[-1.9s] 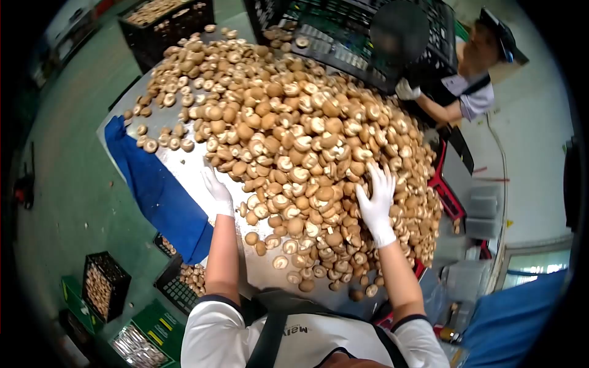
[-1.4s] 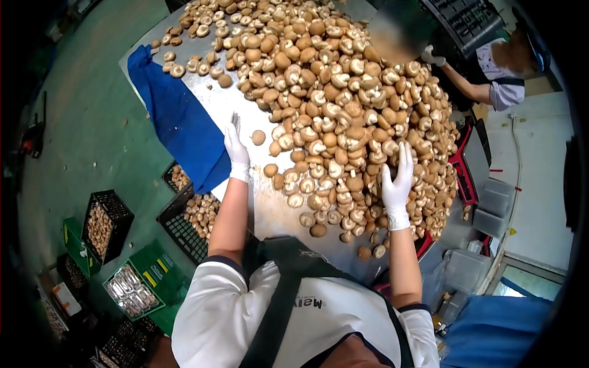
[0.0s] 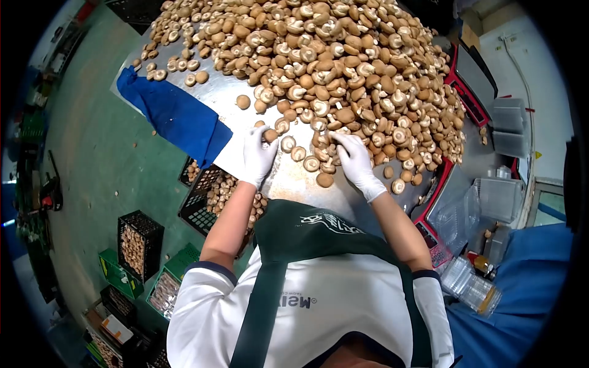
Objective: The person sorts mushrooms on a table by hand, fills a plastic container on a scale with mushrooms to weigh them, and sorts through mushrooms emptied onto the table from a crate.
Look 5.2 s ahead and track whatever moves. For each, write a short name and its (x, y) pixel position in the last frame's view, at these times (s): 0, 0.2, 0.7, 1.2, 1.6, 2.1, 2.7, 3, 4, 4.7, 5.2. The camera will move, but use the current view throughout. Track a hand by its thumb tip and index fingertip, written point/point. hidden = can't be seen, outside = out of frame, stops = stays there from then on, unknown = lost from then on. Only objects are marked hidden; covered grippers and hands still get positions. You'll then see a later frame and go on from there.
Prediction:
first handful of shiitake mushrooms: (311, 164) (311, 164) (311, 164) (311, 164) (311, 164) (309, 177) (307, 177) (325, 179) (324, 177) (317, 182) (301, 186)
small brown mushroom: (270, 135) (259, 142) (275, 152) (278, 156) (280, 161) (282, 167) stops
round brown mushroom: hidden hidden (340, 148) (362, 175) (354, 180) (357, 165) hidden hidden hidden hidden hidden
left hand: (276, 142)/(268, 127) (253, 139)/(258, 140) (263, 147)/(279, 148) (267, 155)/(280, 153) (314, 159)/(312, 143) (312, 164)/(320, 165) (309, 161)/(320, 160) (327, 160)/(339, 163) (318, 152)/(335, 157) (314, 162)/(329, 161) (293, 168)/(309, 170)
right hand: (341, 147)/(334, 134) (355, 156)/(350, 145) (340, 156)/(343, 147) (368, 181)/(366, 170) (353, 186)/(357, 174) (359, 171)/(361, 153) (350, 128)/(352, 116) (346, 169)/(342, 159) (341, 160)/(343, 142) (347, 124)/(351, 115) (315, 114)/(320, 108)

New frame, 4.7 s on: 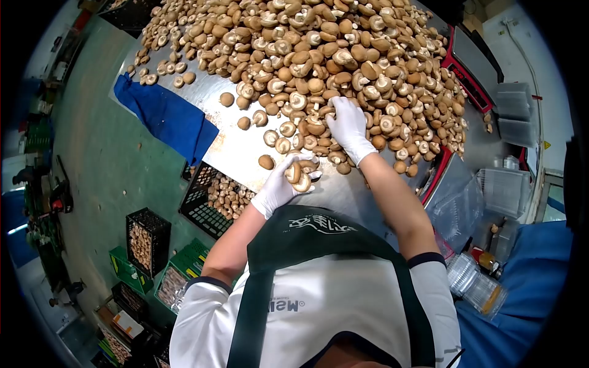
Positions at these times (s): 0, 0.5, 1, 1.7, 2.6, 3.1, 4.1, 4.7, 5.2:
first handful of shiitake mushrooms: (299, 176) (285, 179) (269, 182) (210, 215) (244, 198) (465, 225) (450, 214) stops
large tan mushroom: hidden (292, 101) (273, 126) (173, 204) hidden hidden hidden hidden hidden
brown mushroom with pale underside: hidden hidden hidden hidden hidden hidden (407, 162) (404, 196) (354, 195)
small brown mushroom: hidden hidden hidden hidden hidden hidden (363, 154) (383, 167) (342, 199)
left hand: (291, 155)/(309, 154) (272, 162)/(290, 163) (247, 172)/(266, 166) (181, 219)/(191, 206) (221, 191)/(248, 179) (472, 232)/(475, 218) (359, 151)/(357, 128) (374, 150)/(371, 153) (340, 195)/(340, 191)
right hand: (328, 114)/(332, 104) (290, 106)/(296, 100) (279, 124)/(273, 114) (181, 211)/(163, 187) (253, 214)/(238, 191) (464, 242)/(486, 230) (390, 161)/(397, 153) (398, 171)/(394, 161) (348, 195)/(347, 194)

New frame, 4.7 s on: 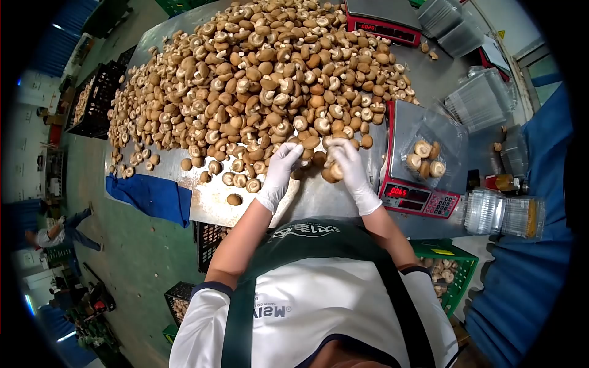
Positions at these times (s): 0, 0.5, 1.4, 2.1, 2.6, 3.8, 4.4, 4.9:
brown mushroom with pale underside: (336, 171) (305, 193) (311, 194) hidden hidden hidden hidden hidden
small brown mushroom: (305, 156) (298, 202) (300, 198) hidden hidden hidden hidden hidden
second handful of shiitake mushrooms: hidden hidden hidden (288, 173) hidden (291, 185) (289, 199) (275, 203)
left hand: (299, 146)/(300, 150) (300, 200)/(302, 195) (215, 122)/(210, 108) (259, 149)/(292, 150) (272, 132)/(266, 112) (288, 166)/(304, 163) (278, 172)/(302, 177) (268, 184)/(285, 183)
right hand: (332, 151)/(326, 144) (311, 196)/(311, 196) (340, 141)/(337, 134) (292, 188)/(292, 158) (283, 136)/(288, 124) (326, 122)/(331, 113) (297, 169)/(297, 153) (293, 154)/(293, 143)

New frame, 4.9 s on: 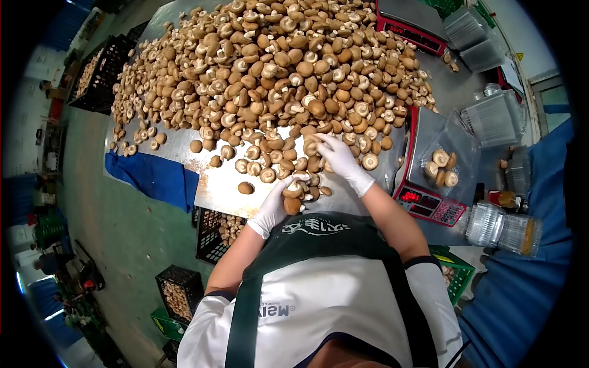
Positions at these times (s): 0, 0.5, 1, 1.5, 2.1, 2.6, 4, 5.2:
second handful of shiitake mushrooms: (294, 197) (310, 183) (276, 200) (268, 191) (446, 161) (438, 156) stops
pair of shiitake mushrooms: (312, 145) (340, 158) (313, 150) (318, 152) (467, 184) (460, 180) (456, 177) (456, 177)
left hand: (289, 177)/(306, 176) (300, 165)/(322, 166) (261, 184)/(279, 180) (252, 177)/(269, 165) (463, 177)/(471, 152) (349, 145)/(352, 120) (165, 224)/(166, 228) (291, 173)/(293, 161)
right hand: (316, 148)/(315, 136) (343, 147)/(335, 138) (308, 135)/(298, 131) (313, 142)/(310, 134) (471, 184)/(480, 170) (466, 180)/(472, 166) (342, 178)/(336, 166) (322, 153)/(320, 144)

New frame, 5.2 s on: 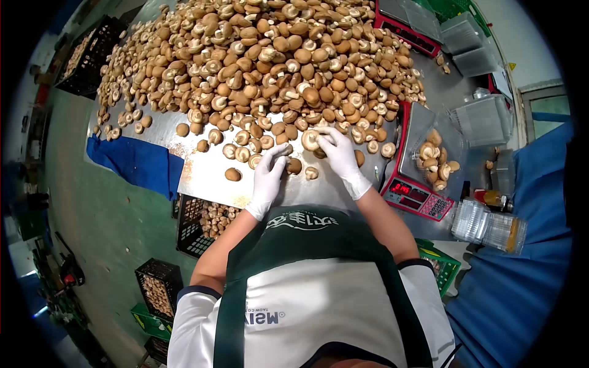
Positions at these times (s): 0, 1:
large mushroom with white underside: (311, 140) (323, 162)
dark brown mushroom: (293, 166) (308, 185)
left hand: (284, 158)/(286, 146) (312, 163)/(318, 154)
right hand: (316, 139)/(314, 131) (335, 159)/(331, 150)

